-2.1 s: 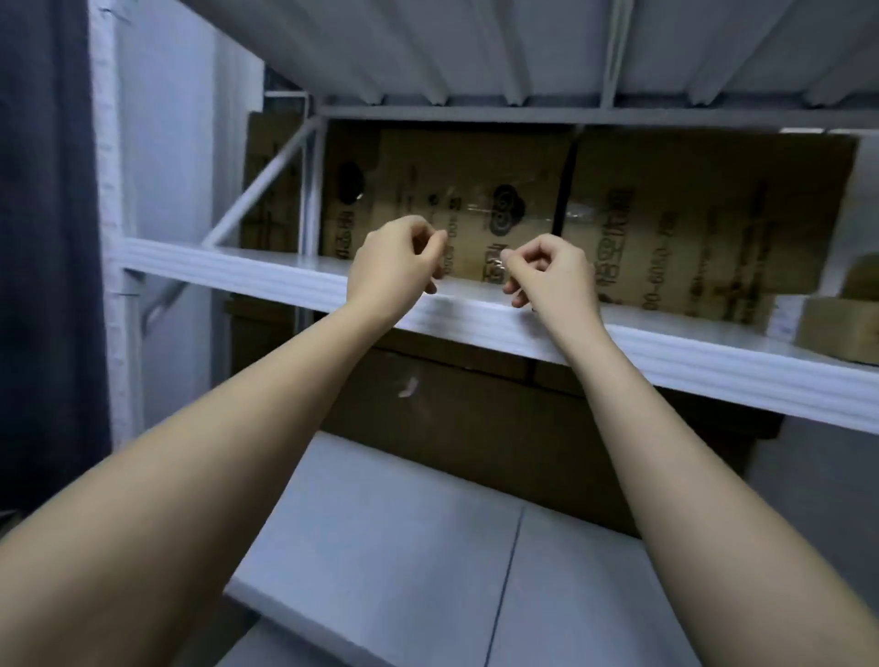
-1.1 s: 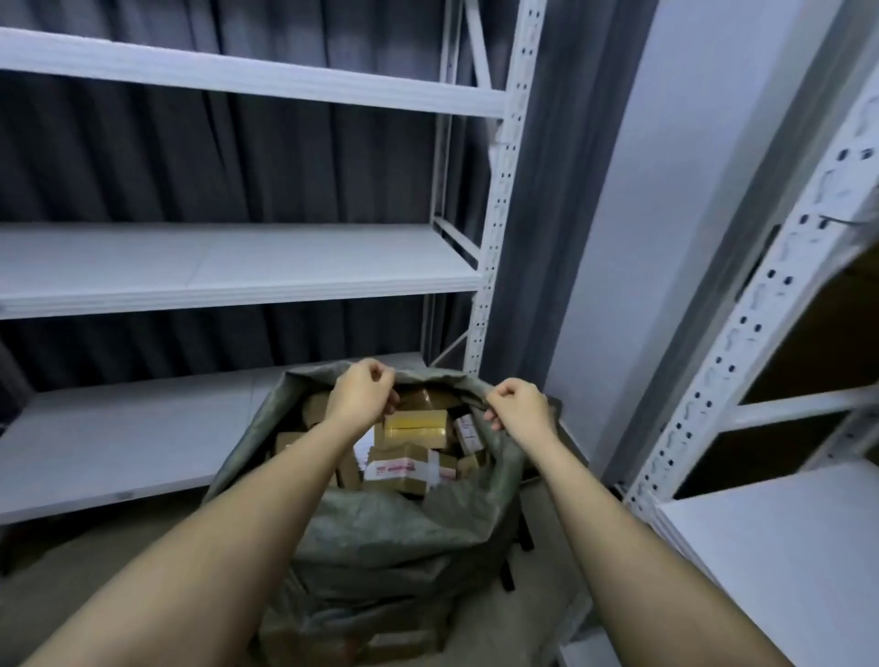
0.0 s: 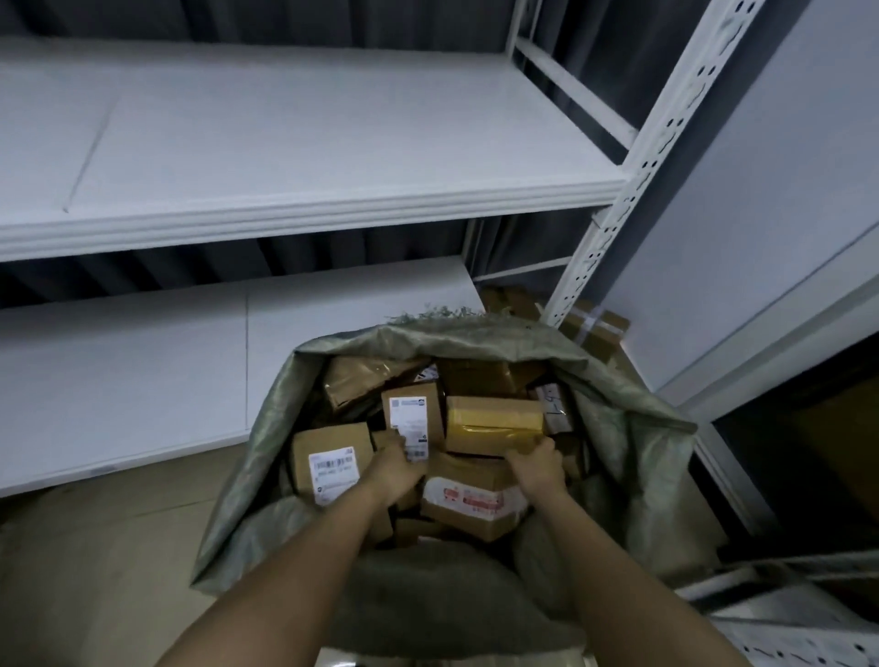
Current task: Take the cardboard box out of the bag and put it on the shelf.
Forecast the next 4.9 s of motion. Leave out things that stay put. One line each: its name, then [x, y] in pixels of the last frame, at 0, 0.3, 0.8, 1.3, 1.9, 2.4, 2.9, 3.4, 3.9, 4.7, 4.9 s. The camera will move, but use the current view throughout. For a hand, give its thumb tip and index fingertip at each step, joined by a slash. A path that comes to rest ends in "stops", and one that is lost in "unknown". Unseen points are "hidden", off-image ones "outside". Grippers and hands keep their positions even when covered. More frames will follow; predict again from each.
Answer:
cardboard box with yellow tape marked 6-1: [494, 425] [493, 426] [491, 426] [452, 414] [436, 366] [578, 285] hidden hidden hidden hidden hidden
left hand: [430, 459]/[425, 445] [473, 423]/[454, 411] [457, 397]/[449, 415] [399, 402]/[407, 423] [351, 338]/[383, 372] [545, 257]/[502, 257] unknown
right hand: [507, 448]/[539, 440] [523, 423]/[551, 420] [542, 409]/[553, 412] [517, 387]/[526, 398] [545, 308]/[524, 308] [717, 264]/[642, 283] unknown

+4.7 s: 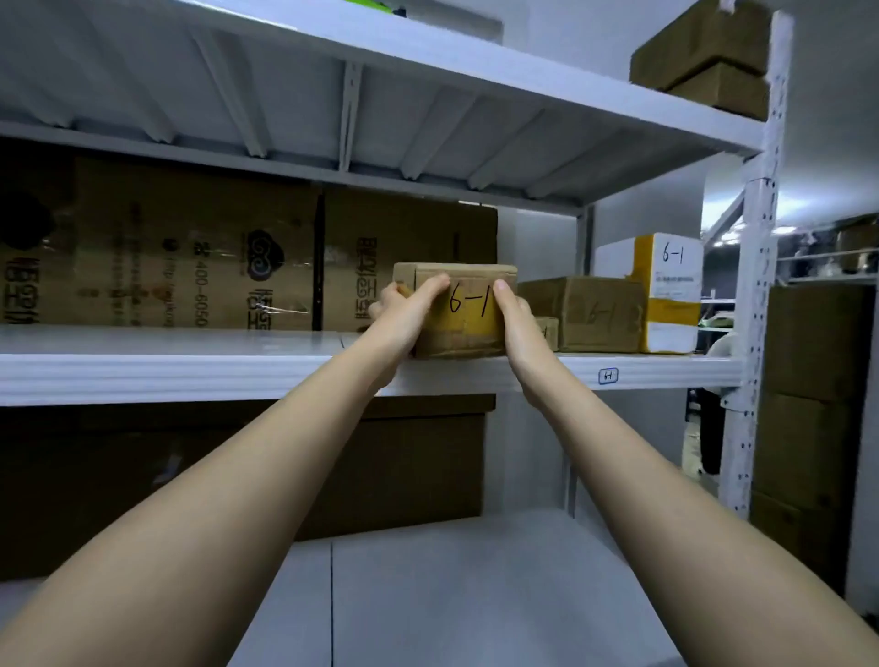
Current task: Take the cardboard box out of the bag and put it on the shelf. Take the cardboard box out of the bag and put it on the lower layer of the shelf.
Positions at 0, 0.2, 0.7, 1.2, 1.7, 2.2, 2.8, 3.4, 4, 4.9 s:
cardboard box with yellow tape marked 6-1: [456, 309] [469, 309] [478, 320] stops
left hand: [442, 274]/[400, 281] [459, 277]/[418, 284] [474, 288]/[436, 297] [468, 310]/[428, 308] [473, 310]/[436, 312] [463, 295]/[425, 296] [244, 278]/[258, 288] unknown
right hand: [498, 281]/[490, 290] [505, 287]/[503, 296] [509, 310]/[514, 313] [502, 328]/[522, 321] [507, 327]/[532, 320] [532, 300]/[547, 303] [338, 286]/[334, 297] outside unknown

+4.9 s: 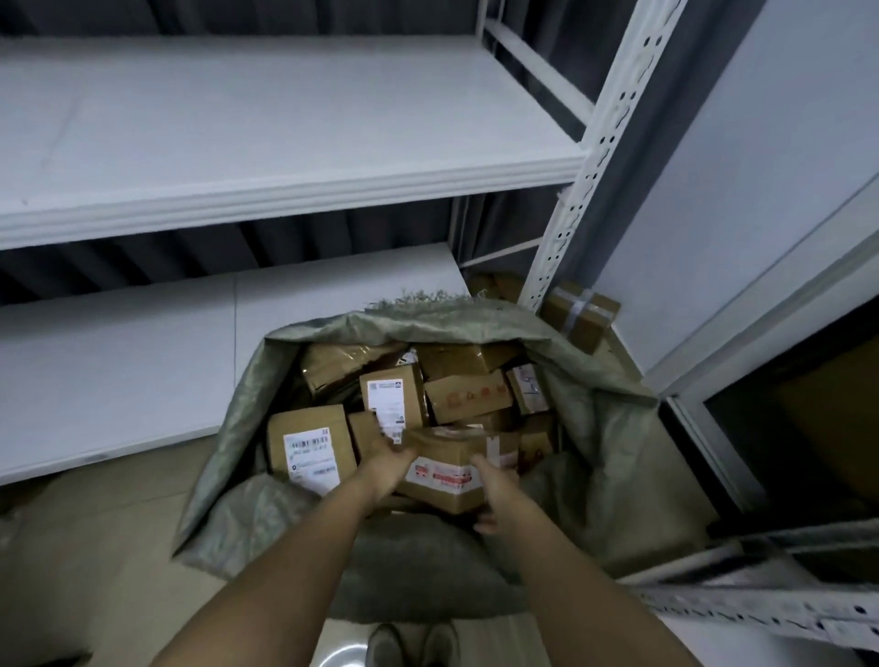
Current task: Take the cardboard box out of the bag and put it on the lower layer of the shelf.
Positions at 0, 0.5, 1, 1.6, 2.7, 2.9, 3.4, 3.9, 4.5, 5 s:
cardboard box with red-and-white tape marked 6-2: [457, 465] [456, 461] [452, 439] [434, 339] [705, 637] outside hidden hidden hidden hidden
left hand: [420, 443]/[423, 444] [422, 431]/[423, 435] [404, 395]/[410, 421] [378, 337]/[393, 352] outside/[640, 576] outside unknown
right hand: [468, 453]/[480, 473] [467, 433]/[476, 463] [516, 422]/[496, 430] [517, 336]/[502, 350] outside outside unknown

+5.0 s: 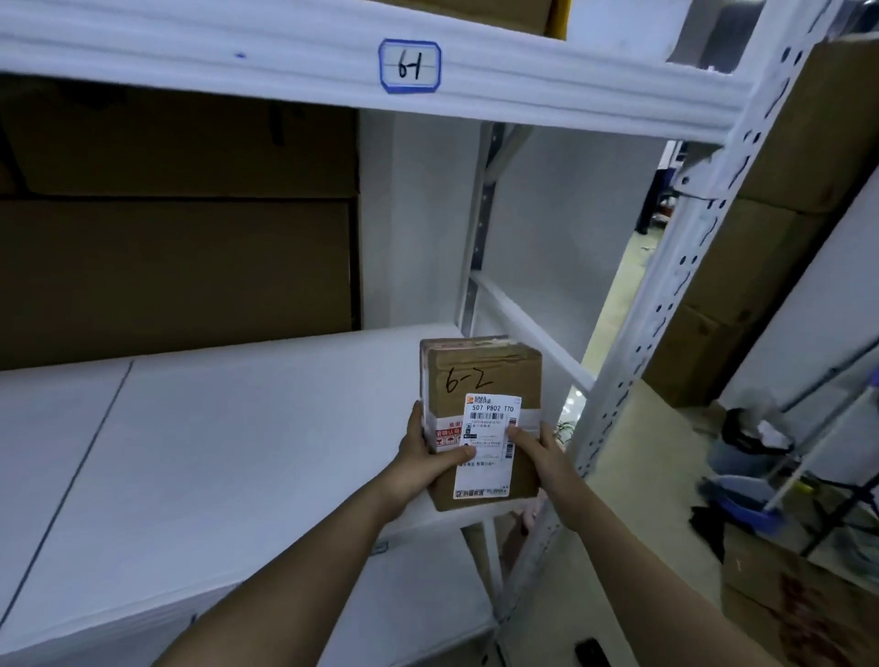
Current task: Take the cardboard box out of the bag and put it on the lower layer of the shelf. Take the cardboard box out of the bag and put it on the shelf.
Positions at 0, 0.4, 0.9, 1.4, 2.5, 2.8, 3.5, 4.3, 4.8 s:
cardboard box with red-and-white tape marked 6-2: [481, 422] [507, 418] [487, 403] [485, 394] [491, 386] [491, 386] hidden hidden hidden
left hand: [474, 451]/[443, 399] [527, 457]/[482, 394] [506, 439]/[475, 393] [493, 429]/[459, 387] [375, 463]/[328, 458] [24, 630]/[21, 626] unknown
right hand: [504, 431]/[504, 418] [540, 444]/[538, 412] [516, 426]/[515, 403] [512, 414]/[516, 390] [405, 465]/[427, 448] [116, 572]/[97, 592] unknown

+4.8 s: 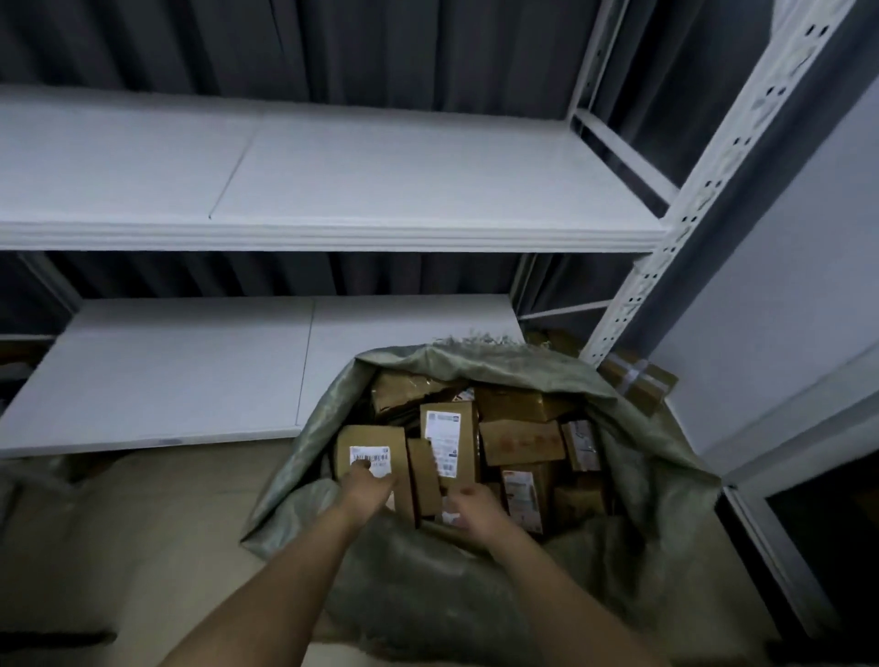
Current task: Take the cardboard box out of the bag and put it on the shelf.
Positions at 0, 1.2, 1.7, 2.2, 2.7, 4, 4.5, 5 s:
cardboard box with clear tape marked 6-1: [374, 461] [371, 477] [417, 456] [505, 386] [745, 374] hidden hidden hidden
left hand: [391, 475]/[378, 464] [361, 498]/[323, 491] [384, 396]/[360, 424] [470, 341]/[466, 369] [719, 312]/[711, 329] unknown
right hand: [447, 491]/[440, 495] [399, 492]/[396, 507] [466, 418]/[449, 437] [554, 364]/[550, 365] outside/[858, 377] unknown

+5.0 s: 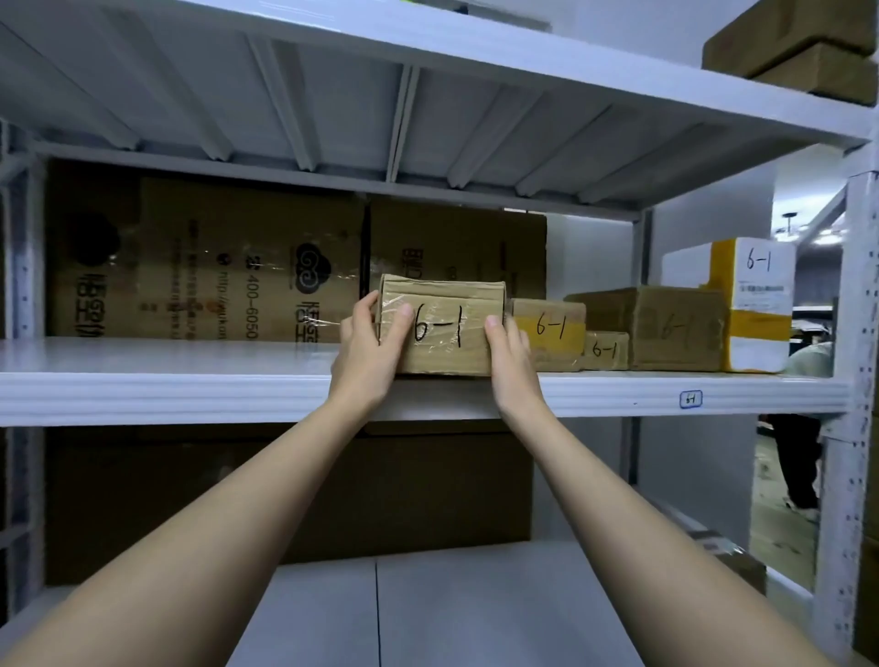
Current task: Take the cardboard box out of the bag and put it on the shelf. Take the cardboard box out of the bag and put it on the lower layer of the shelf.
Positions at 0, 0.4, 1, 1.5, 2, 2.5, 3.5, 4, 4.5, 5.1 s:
left hand: [404, 303]/[374, 290] [412, 309]/[380, 301] [429, 316]/[395, 318] [428, 316]/[395, 319] [396, 302]/[376, 285] outside unknown
right hand: [491, 313]/[493, 306] [485, 326]/[493, 332] [499, 343]/[497, 346] [496, 343]/[486, 340] [446, 320]/[438, 321] [105, 338]/[96, 330] unknown

